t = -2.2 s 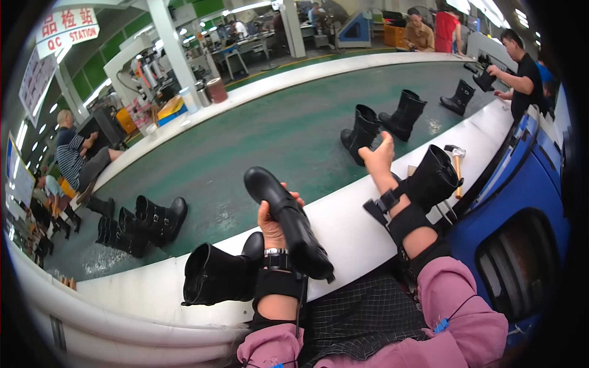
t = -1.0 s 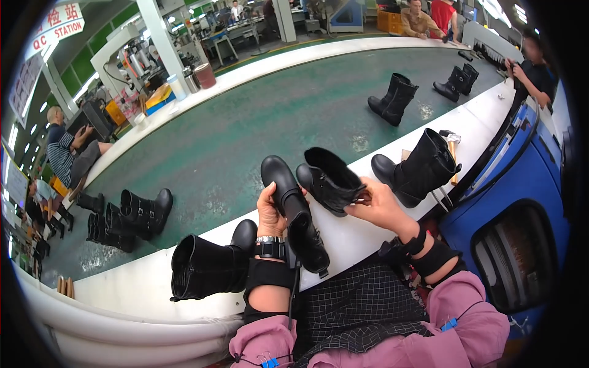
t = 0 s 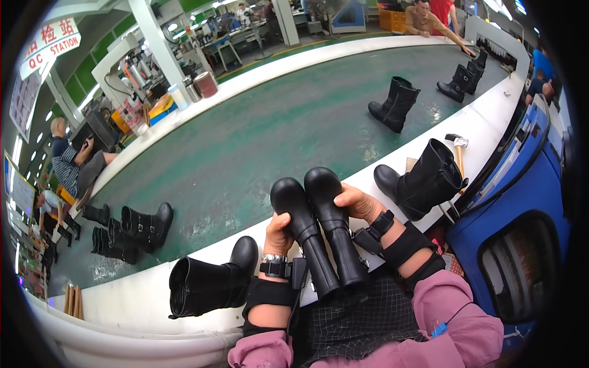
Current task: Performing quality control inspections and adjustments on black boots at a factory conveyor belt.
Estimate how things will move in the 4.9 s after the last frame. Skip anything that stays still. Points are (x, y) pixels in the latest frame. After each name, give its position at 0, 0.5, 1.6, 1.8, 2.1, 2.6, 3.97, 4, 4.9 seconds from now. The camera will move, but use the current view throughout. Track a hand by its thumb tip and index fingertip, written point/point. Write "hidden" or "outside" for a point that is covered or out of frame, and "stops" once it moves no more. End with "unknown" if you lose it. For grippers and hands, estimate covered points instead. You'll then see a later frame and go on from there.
black buckled boot: (304, 232) (310, 227) (271, 174) (271, 174) (270, 174) (267, 175) (265, 170) (265, 169) (279, 147)
black buckled boot: (334, 223) (337, 218) (319, 154) (319, 155) (319, 155) (320, 152) (323, 149) (323, 149) (301, 145)
left hand: (287, 215)/(302, 198) (285, 203)/(302, 194) (263, 202)/(271, 193) unknown
right hand: (336, 203)/(311, 192) (331, 186)/(317, 192) (346, 167)/(332, 169) (346, 168)/(332, 170) (346, 168)/(332, 171) (346, 169)/(331, 173) (347, 168)/(329, 167) (347, 168)/(329, 167) (308, 140)/(297, 146)

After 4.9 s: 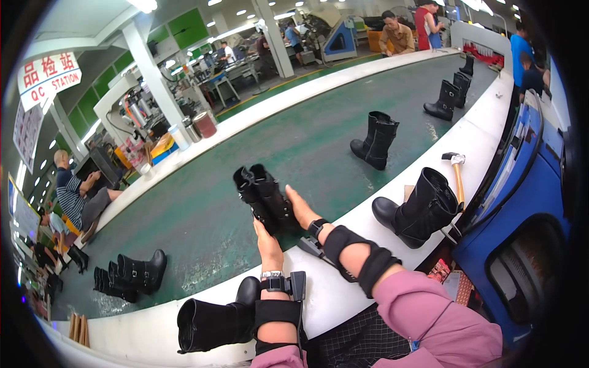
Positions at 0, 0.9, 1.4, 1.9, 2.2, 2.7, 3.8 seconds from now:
black buckled boot: (255, 201) (219, 237) stops
black buckled boot: (275, 197) (242, 221) stops
black buckled boot: (375, 141) (375, 141) (342, 149) (309, 178) (285, 257) (302, 267) (308, 260)
left hand: (256, 219)/(259, 208) (277, 235)/(279, 232) (276, 233)/(274, 231) (272, 228)/(278, 228) (273, 233)/(285, 229) (294, 238)/(286, 226) (197, 333)/(176, 330)
right hand: (286, 187)/(277, 193) (351, 155)/(369, 156) (345, 148)/(363, 142) (316, 163)/(320, 166) (325, 294)/(312, 273) (297, 244)/(283, 232) (303, 232)/(286, 239)

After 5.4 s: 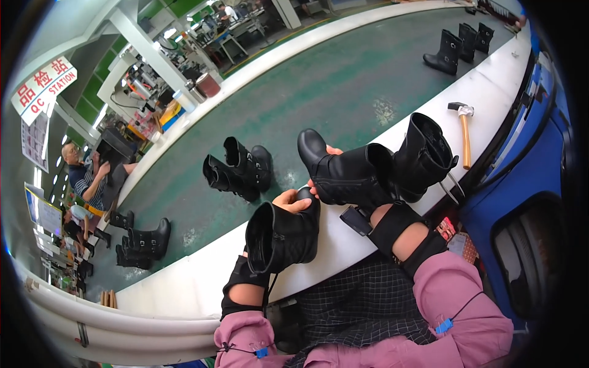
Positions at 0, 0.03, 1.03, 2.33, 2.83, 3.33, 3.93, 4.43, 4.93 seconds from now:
black buckled boot: (348, 173) (348, 173) (317, 212) (305, 143) stops
black buckled boot: (283, 234) (285, 235) (290, 227) (264, 170) stops
left hand: (305, 201)/(302, 195) (307, 202)/(303, 196) (270, 205)/(286, 192) (257, 199)/(261, 191) (259, 200)/(264, 191) stops
right hand: (328, 147)/(315, 176) (328, 148)/(315, 176) (316, 190)/(299, 186) (330, 155)/(315, 158) (330, 158)/(316, 161) stops

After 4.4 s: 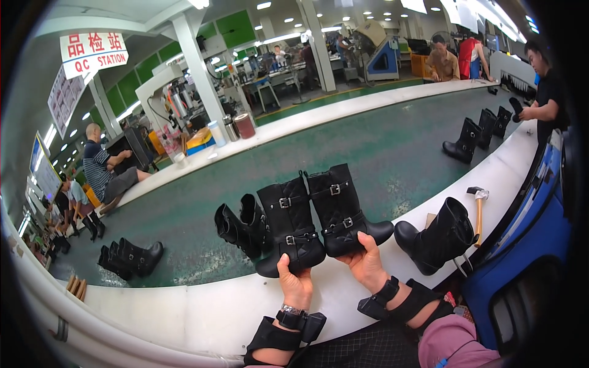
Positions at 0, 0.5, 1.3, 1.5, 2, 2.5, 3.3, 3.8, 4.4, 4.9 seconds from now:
black buckled boot: (342, 213) (341, 212) (341, 211) (339, 209) (329, 212) (332, 212) (336, 214) (336, 213) (333, 212) (328, 212)
left hand: (284, 255)/(288, 245) (284, 255)/(287, 245) (283, 252)/(286, 243) (282, 252)/(286, 246) (273, 252)/(279, 245) (289, 260)/(275, 248) (279, 256)/(284, 246) stops
right hand: (362, 232)/(344, 229) (362, 231)/(343, 228) (362, 230)/(343, 226) (358, 233)/(344, 231) (346, 232)/(330, 231) (350, 232)/(333, 232) (357, 232)/(339, 230) (356, 232)/(339, 231) (349, 231)/(332, 230) (347, 231)/(329, 232)

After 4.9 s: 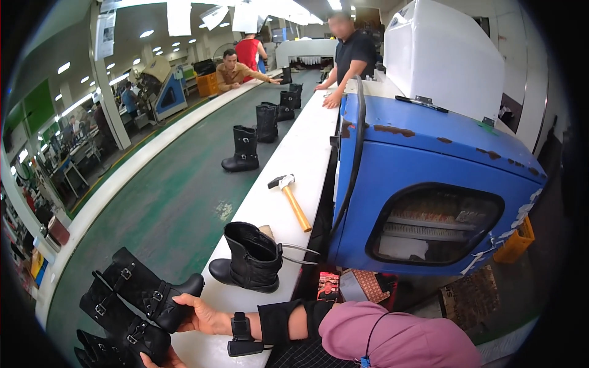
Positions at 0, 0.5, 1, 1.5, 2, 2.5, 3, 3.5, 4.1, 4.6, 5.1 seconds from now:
black buckled boot: (150, 290) (150, 291) (157, 286) (161, 306) (177, 297) (185, 290) (163, 308) (205, 345) (213, 366) stops
black buckled boot: (122, 322) (123, 321) (130, 318) (60, 217) (79, 204) (110, 244) (92, 311) outside (117, 351) (129, 361) (129, 345)
left hand: (144, 353)/(143, 339) (140, 355)/(143, 338) (146, 350)/(146, 339) (72, 306)/(68, 270) (70, 293)/(69, 246) (111, 288)/(127, 276) (113, 345)/(127, 328) outside outside/(155, 359) outside/(163, 357) (164, 364)/(155, 352)
right hand: (176, 297)/(167, 306) (175, 296)/(167, 304) (182, 292)/(169, 296) (172, 302)/(165, 309) (172, 294)/(165, 304) (175, 294)/(167, 304) (176, 297)/(176, 303) (183, 323)/(194, 318) outside/(136, 350) outside/(152, 365) (141, 352)/(145, 352)

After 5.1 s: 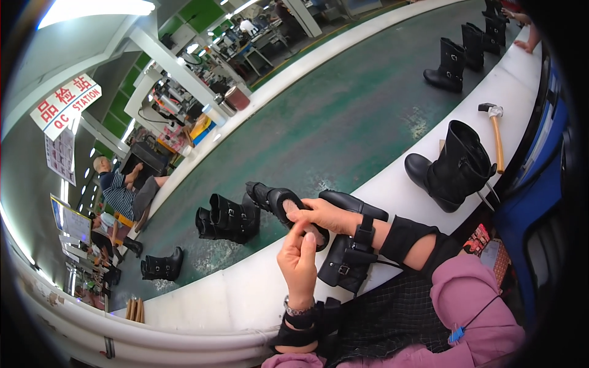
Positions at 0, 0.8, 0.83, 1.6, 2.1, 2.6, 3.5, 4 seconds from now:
black buckled boot: (281, 204) (274, 197) (273, 197) (280, 188) (262, 185) (282, 183) (294, 172) (300, 145)
left hand: (310, 233)/(308, 219) (340, 216)/(292, 195) (340, 217)/(291, 196) (345, 210)/(301, 184) (338, 208)/(295, 179) (342, 218)/(334, 194) (335, 226)/(352, 211) (271, 201)/(324, 188)
right hand: (290, 214)/(291, 216) (292, 207)/(286, 210) (292, 207)/(286, 210) (300, 197)/(292, 202) (312, 219)/(300, 214) (303, 197)/(308, 208) (313, 197)/(304, 185) (315, 207)/(312, 151)

